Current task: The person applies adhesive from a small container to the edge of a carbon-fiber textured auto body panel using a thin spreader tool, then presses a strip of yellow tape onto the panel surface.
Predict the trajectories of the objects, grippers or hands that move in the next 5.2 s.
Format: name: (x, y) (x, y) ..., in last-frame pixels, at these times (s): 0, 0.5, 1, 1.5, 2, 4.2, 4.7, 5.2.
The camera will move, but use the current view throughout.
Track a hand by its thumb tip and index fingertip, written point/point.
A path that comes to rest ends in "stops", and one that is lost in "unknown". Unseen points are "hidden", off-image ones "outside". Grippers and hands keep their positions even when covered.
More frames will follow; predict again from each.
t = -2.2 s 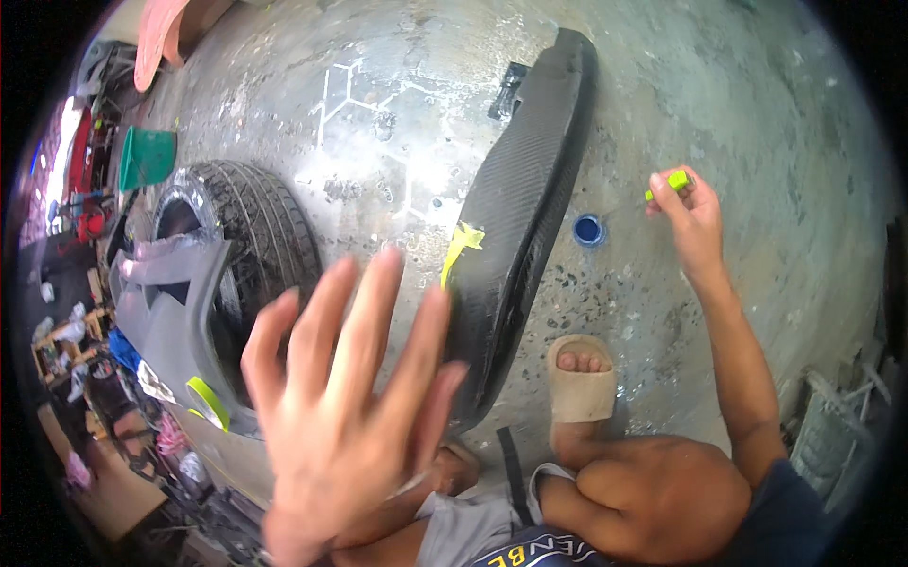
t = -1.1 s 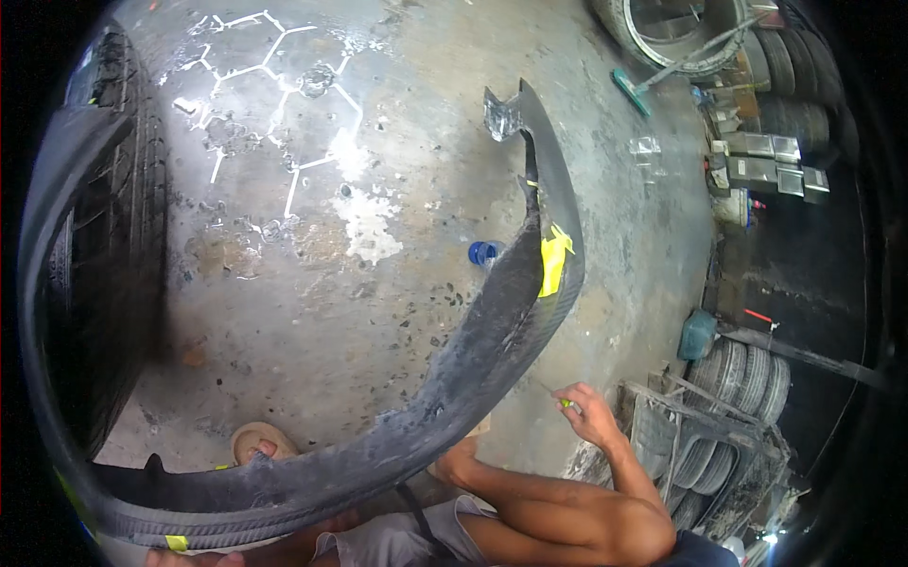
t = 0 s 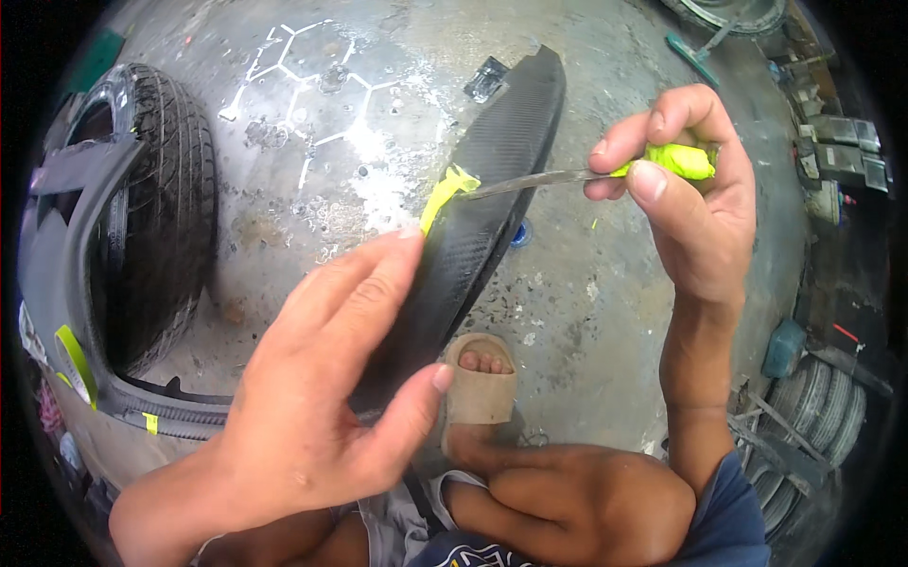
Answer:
thin metal spreader with yellow-green taped handle: (596, 176) (578, 171) (571, 179) (599, 176) (582, 175) (620, 384) (618, 354) (621, 318)
left hand: (411, 377)/(413, 236) (421, 375)/(426, 236) (420, 382)/(429, 237) (424, 362)/(427, 230) (421, 358)/(432, 229) unknown
right hand: (640, 171)/(649, 117) (635, 166)/(641, 117) (624, 178)/(646, 134) (655, 181)/(671, 137) (638, 179)/(655, 145) (621, 392)/(619, 379) (621, 362)/(619, 351) (623, 324)/(618, 312)

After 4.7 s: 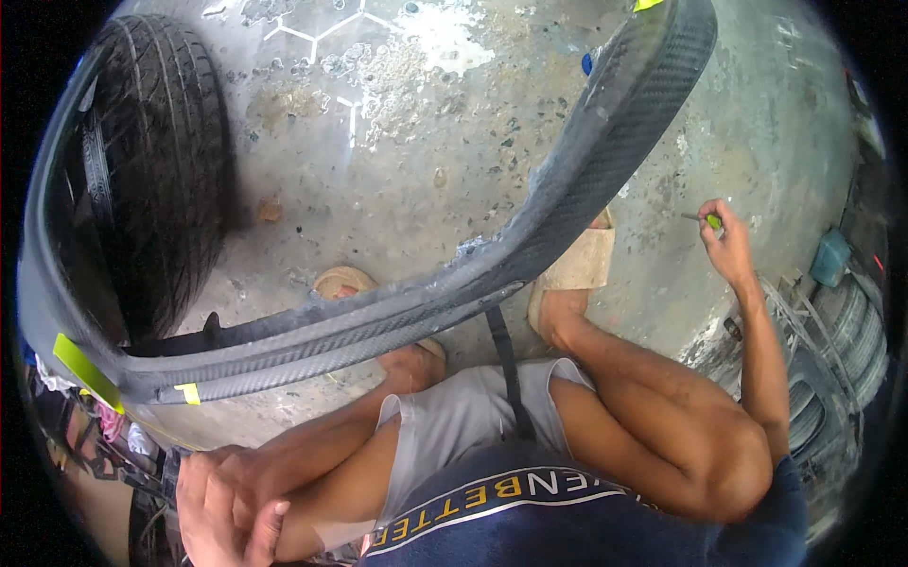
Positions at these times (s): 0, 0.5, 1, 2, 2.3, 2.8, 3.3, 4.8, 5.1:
thin metal spreader with yellow-green taped handle: (705, 218) (704, 180) (701, 157) (701, 143) (706, 139) (706, 137) (718, 141) (686, 52) (658, 57)
left hand: (273, 501)/(250, 463) (293, 492)/(253, 434) (302, 500)/(260, 437) (247, 457)/(177, 396) (248, 453)/(179, 396) (239, 446)/(172, 393) (235, 444)/(169, 387) (609, 241)/(582, 220) (613, 93)/(562, 39)
right hand: (708, 227)/(706, 214) (707, 186)/(701, 172) (704, 161)/(701, 141) (703, 147)/(701, 130) (709, 143)/(707, 126) (707, 139)/(706, 121) (723, 145)/(722, 127) (691, 46)/(697, 34) (645, 56)/(650, 46)

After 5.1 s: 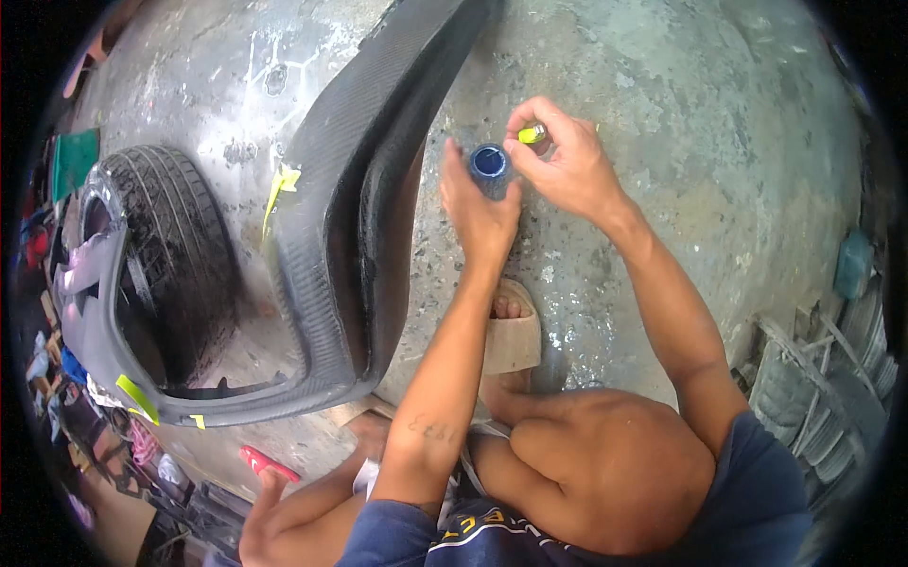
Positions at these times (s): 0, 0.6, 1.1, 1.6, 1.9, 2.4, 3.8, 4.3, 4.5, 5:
thin metal spreader with yellow-green taped handle: (528, 137) (521, 333) (258, 516) (186, 479) (174, 439) (185, 447) (192, 452) (190, 451) (187, 447) (196, 448)
small clear cup with blue bottom: (488, 163) (505, 344) (257, 489) (201, 465) (197, 458) (208, 461) (217, 459) (218, 456) stops
left hand: (516, 181)/(452, 144) (526, 363)/(466, 284) (288, 499)/(222, 459) (225, 470)/(165, 434) (218, 463)/(162, 427) (231, 469)/(176, 430) (243, 468)/(187, 430) (243, 465)/(189, 428) (244, 464)/(190, 428) (248, 465)/(197, 428)
right hand: (512, 143)/(518, 129) (524, 342)/(510, 329) (268, 536)/(258, 535) (181, 501)/(165, 488) (176, 454)/(160, 442) (191, 456)/(174, 451) (204, 451)/(182, 458) (202, 453)/(177, 458) (200, 451)/(176, 456) (211, 451)/(189, 461)

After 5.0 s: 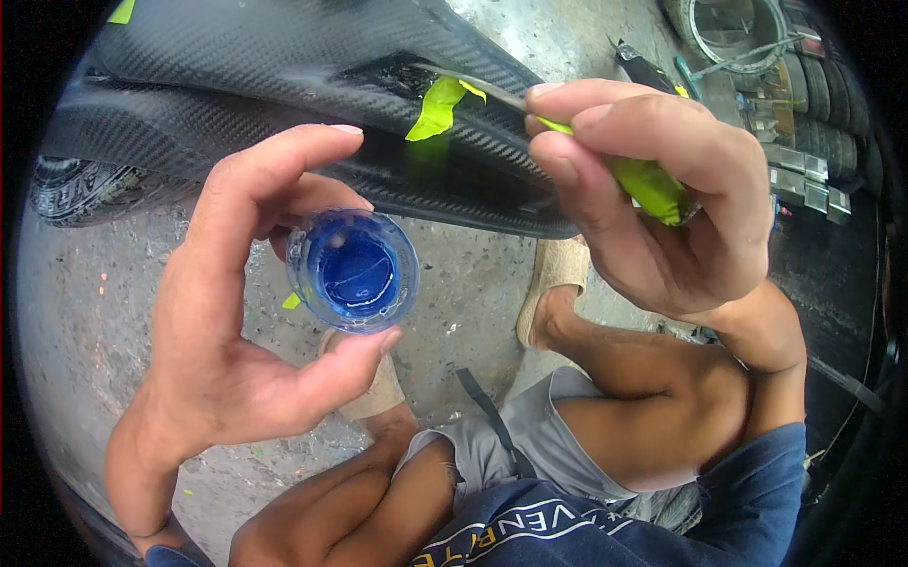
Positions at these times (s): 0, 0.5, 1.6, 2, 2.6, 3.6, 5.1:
thin metal spreader with yellow-green taped handle: (546, 120) (610, 172) (680, 456) (446, 366) (581, 288) (514, 123) (503, 115)
small clear cup with blue bottom: (353, 271) (410, 262) (313, 299) (310, 300) (300, 236) (255, 242) (270, 254)
left hand: (353, 340)/(339, 133) (428, 317)/(428, 139) (340, 351)/(297, 160) (336, 340)/(286, 142) (321, 289)/(260, 72) (279, 301)/(212, 106) (280, 307)/(233, 103)
right hand: (557, 160)/(585, 116) (592, 178)/(620, 152) (673, 476)/(791, 468) (511, 391)/(492, 416) (597, 315)/(645, 327) (537, 146)/(567, 132) (524, 136)/(546, 117)

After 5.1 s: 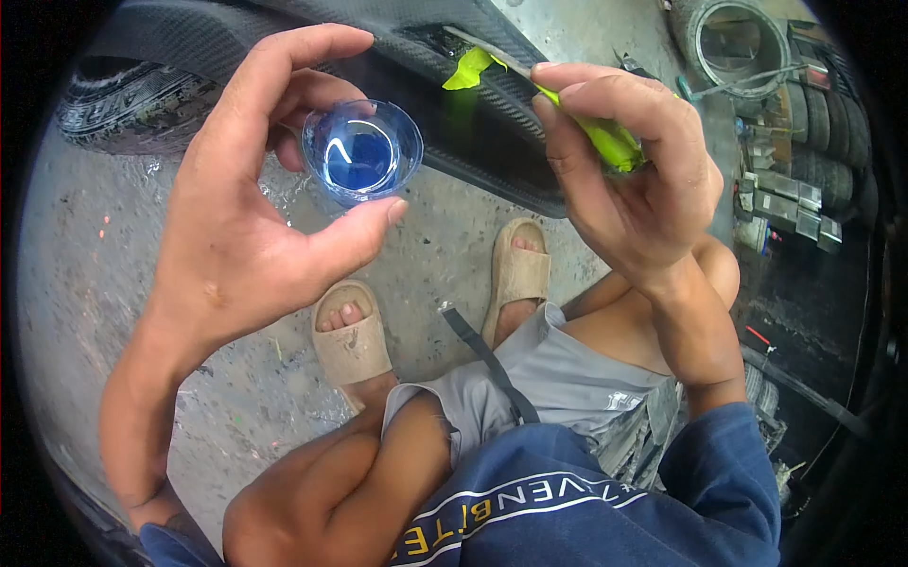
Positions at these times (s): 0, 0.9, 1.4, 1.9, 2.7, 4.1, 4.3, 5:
thin metal spreader with yellow-green taped handle: (542, 88) (570, 62) (572, 24) (585, 24) (650, 68) (664, 201) (668, 200) (645, 200)
small clear cup with blue bottom: (362, 153) (390, 140) (380, 153) (383, 156) (367, 189) (508, 264) (525, 271) (505, 272)
left hand: (350, 204)/(367, 41) (371, 191)/(397, 44) (361, 201)/(386, 51) (364, 205)/(388, 56) (369, 236)/(369, 103) (494, 296)/(520, 234) (512, 302)/(538, 245) (492, 304)/(516, 242)
right hand: (550, 106)/(570, 88) (583, 83)/(604, 58) (599, 29)/outside (604, 31)/outside (709, 141)/(743, 101) (672, 229)/(688, 202) (668, 230)/(684, 204) (647, 233)/(662, 198)

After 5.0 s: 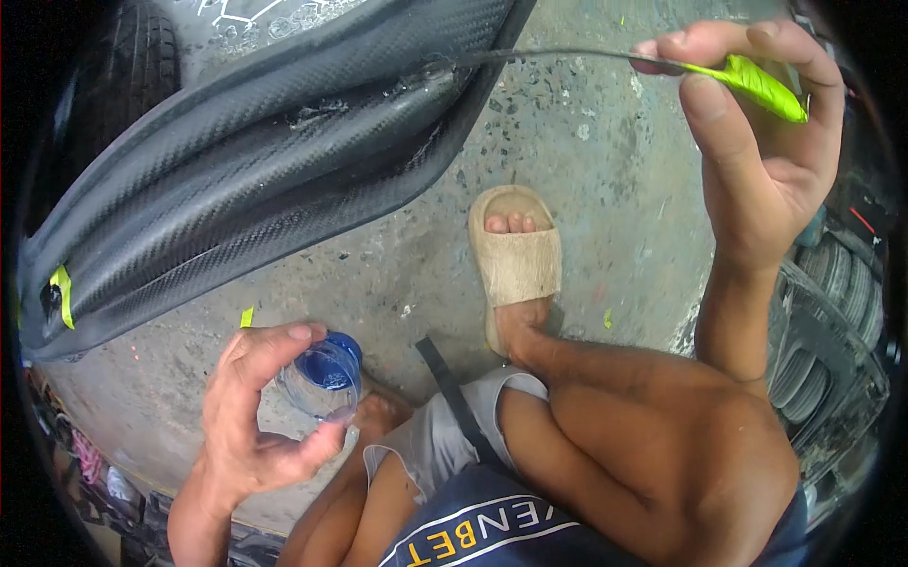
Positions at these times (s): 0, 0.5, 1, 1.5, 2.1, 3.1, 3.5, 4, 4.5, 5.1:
thin metal spreader with yellow-green taped handle: (653, 60) (660, 76) (669, 97) (679, 125) (745, 211) (652, 82) (637, 93) (639, 99) (652, 128) (649, 123)
left hand: (333, 413)/(303, 333) (334, 416)/(302, 347) (340, 416)/(305, 343) (335, 412)/(303, 345) (330, 416)/(300, 348) (337, 416)/(309, 347) stops
right hand: (690, 154)/(700, 42) (578, 186)/(438, 111) (531, 194)/(442, 106) (701, 143)/(759, 63) (776, 180)/(683, 11) (704, 127)/(784, 108) (701, 132)/(792, 116) (660, 147)/(738, 106) (608, 367)/(606, 321) (718, 197)/(787, 153)

